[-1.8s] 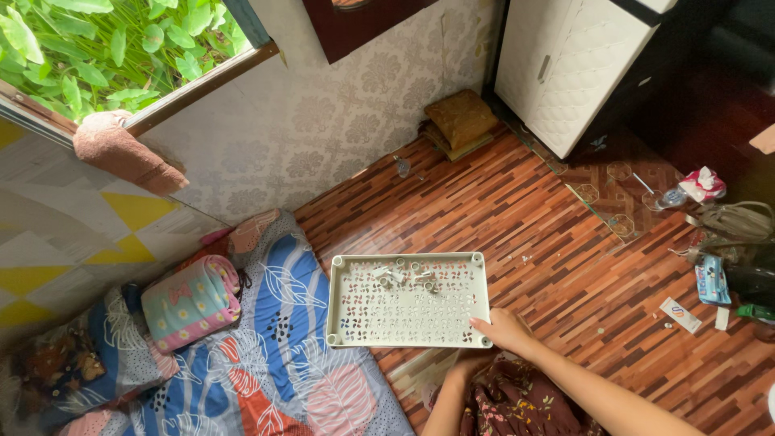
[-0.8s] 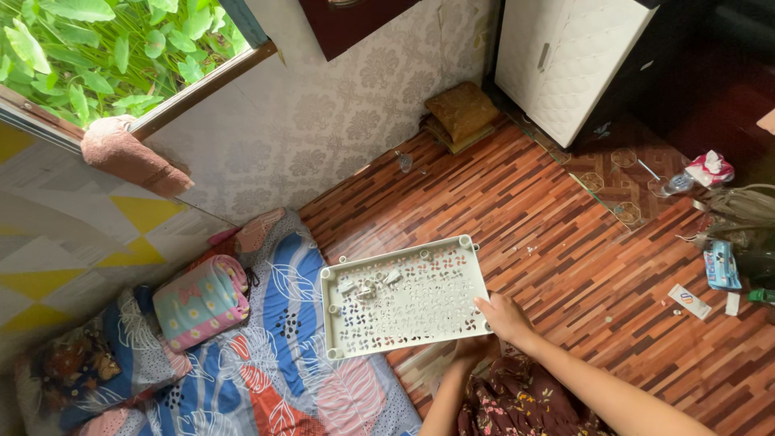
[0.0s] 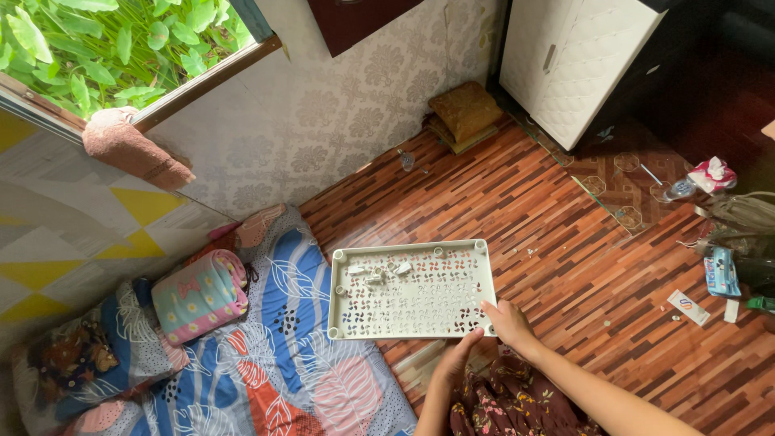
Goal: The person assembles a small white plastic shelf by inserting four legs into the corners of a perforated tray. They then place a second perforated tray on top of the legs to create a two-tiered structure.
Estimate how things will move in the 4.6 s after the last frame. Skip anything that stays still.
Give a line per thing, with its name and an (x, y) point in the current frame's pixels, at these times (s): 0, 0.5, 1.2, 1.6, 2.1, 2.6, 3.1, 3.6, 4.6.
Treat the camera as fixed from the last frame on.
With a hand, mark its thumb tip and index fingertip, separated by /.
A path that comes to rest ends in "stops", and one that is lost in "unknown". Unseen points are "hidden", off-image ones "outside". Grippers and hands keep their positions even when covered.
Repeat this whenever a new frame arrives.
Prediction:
white perforated tray with small clips: (412, 291) (410, 293) (441, 250) (517, 230) (541, 237) (506, 256) (491, 263) (493, 256) (520, 239)
left hand: (478, 333)/(477, 327) (477, 334)/(481, 332) (477, 315)/(448, 295) (533, 302)/(505, 274) (538, 290)/(522, 263) (497, 295)/(488, 276) (484, 298)/(479, 284) (484, 289)/(479, 276) (521, 321)/(523, 315)
right hand: (484, 302)/(492, 319) (482, 286)/(490, 288) (520, 275)/(520, 266) (588, 280)/(609, 254) (602, 272)/(603, 266) (543, 285)/(546, 277) (525, 289)/(528, 281) (527, 282)/(530, 272) (531, 305)/(524, 296)

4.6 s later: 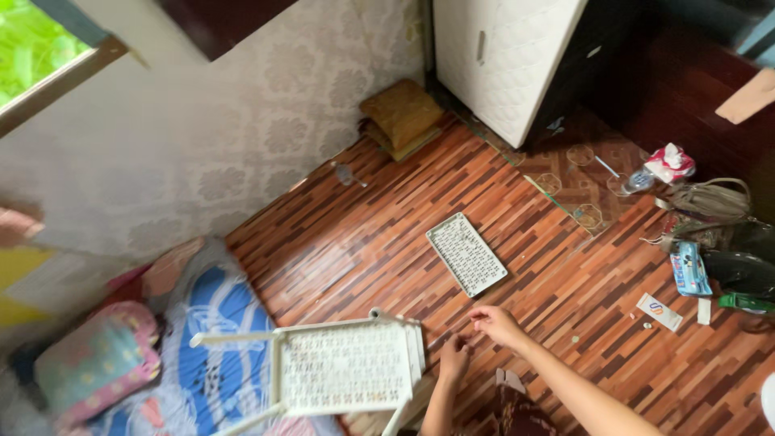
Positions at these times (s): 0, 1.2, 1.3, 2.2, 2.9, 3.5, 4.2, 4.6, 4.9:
white plastic shelf rack with legs: (344, 367) (382, 334) (383, 337) (377, 314) (375, 317) stops
white plastic tube leg: (397, 415) (445, 364) (448, 364) (442, 282) (445, 288) (445, 285) stops
left hand: (469, 343)/(471, 335) (379, 390)/(376, 370) (356, 383)/(347, 364) (386, 352)/(383, 328) (394, 353)/(398, 325) (389, 356)/(394, 327) stops
right hand: (477, 324)/(470, 315) (417, 364)/(425, 377) (422, 358)/(432, 378) (414, 271)/(423, 292) (423, 270)/(425, 293) (416, 286)/(434, 301) (422, 267)/(425, 293) (413, 287)/(435, 299) (416, 280)/(420, 291)

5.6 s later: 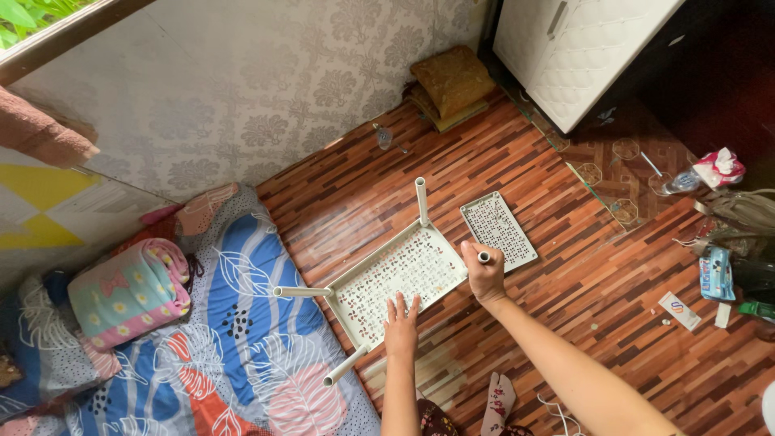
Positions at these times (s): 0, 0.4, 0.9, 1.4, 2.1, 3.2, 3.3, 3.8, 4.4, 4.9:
right hand: (466, 243)/(472, 270) (456, 257)/(482, 272) (465, 240)/(463, 258) (461, 249)/(473, 275) (464, 250)/(463, 261) (465, 256)/(469, 268) (467, 252)/(468, 266) (469, 245)/(476, 273) (469, 254)/(472, 262) (477, 242)/(477, 270)

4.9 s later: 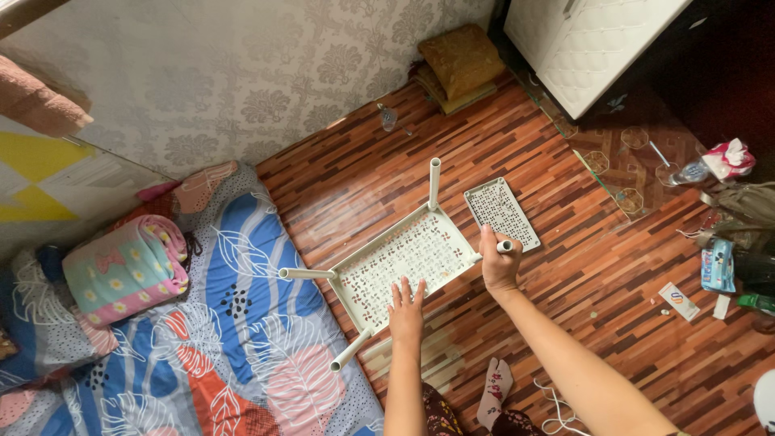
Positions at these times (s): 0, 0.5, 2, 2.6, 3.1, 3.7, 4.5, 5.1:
white plastic tube leg: (493, 251) (518, 250) (528, 238) (614, 204) (608, 228) (512, 226) (490, 217) (490, 217)
left hand: (411, 309)/(422, 281) (412, 306)/(422, 279) (411, 308)/(422, 279) (404, 313)/(416, 281) (423, 293)/(407, 269) (393, 293)/(380, 282) (421, 296)/(397, 276) (425, 294)/(426, 282)
right hand: (487, 227)/(485, 256) (470, 235)/(481, 253) (508, 212)/(518, 241) (560, 230)/(558, 234) (534, 266)/(536, 252) (499, 251)/(487, 243) (487, 235)/(481, 230) (452, 245)/(448, 232)

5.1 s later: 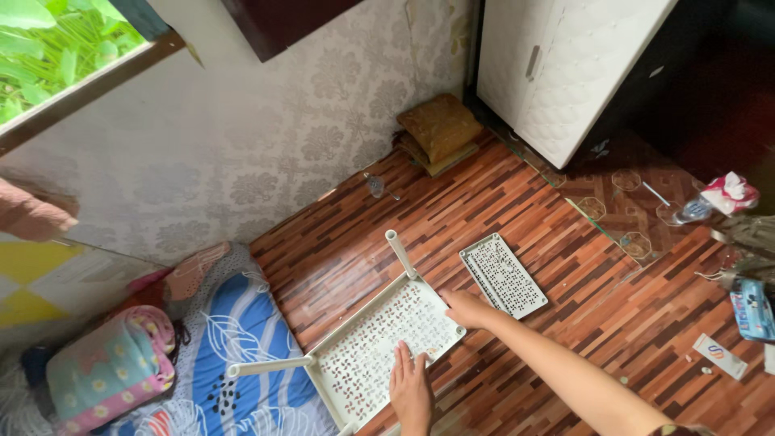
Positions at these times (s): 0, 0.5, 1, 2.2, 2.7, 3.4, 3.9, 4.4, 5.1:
white plastic shelf rack with legs: (384, 351) (404, 336) (401, 335) (395, 334) stops
white plastic tube leg: (401, 254) (401, 254) (401, 254) (472, 314) (465, 315) stops
left hand: (423, 368)/(422, 354) (425, 375)/(427, 369) (402, 376)/(409, 367) (463, 390)/(422, 353) (464, 388)/(421, 352) stops
right hand: (445, 310)/(440, 296) (473, 348)/(471, 318) (461, 375)/(475, 339) (458, 287)/(463, 315) (449, 304)/(467, 324) (468, 289)/(472, 312) (454, 302)/(472, 326) (465, 304)/(468, 304) (460, 286)/(473, 314)

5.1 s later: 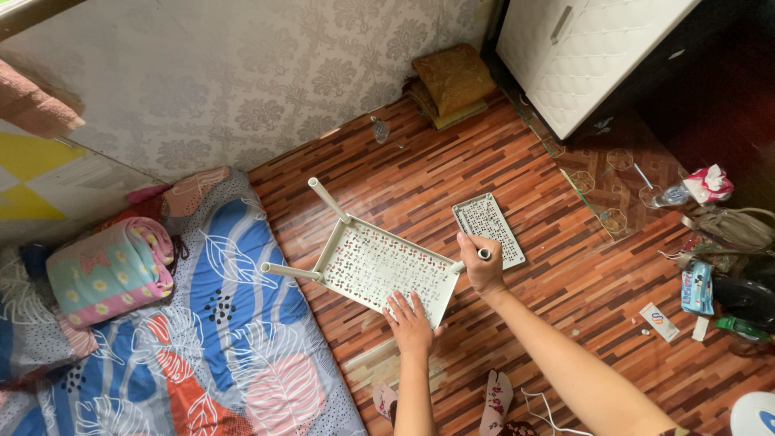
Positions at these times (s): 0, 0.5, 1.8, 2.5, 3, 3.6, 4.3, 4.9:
right hand: (462, 234)/(470, 262) (459, 239)/(469, 248) (449, 253)/(462, 271) (465, 241)/(466, 251) (459, 235)/(469, 264) (468, 245)/(466, 256) (470, 237)/(470, 265) (454, 248)/(468, 266)

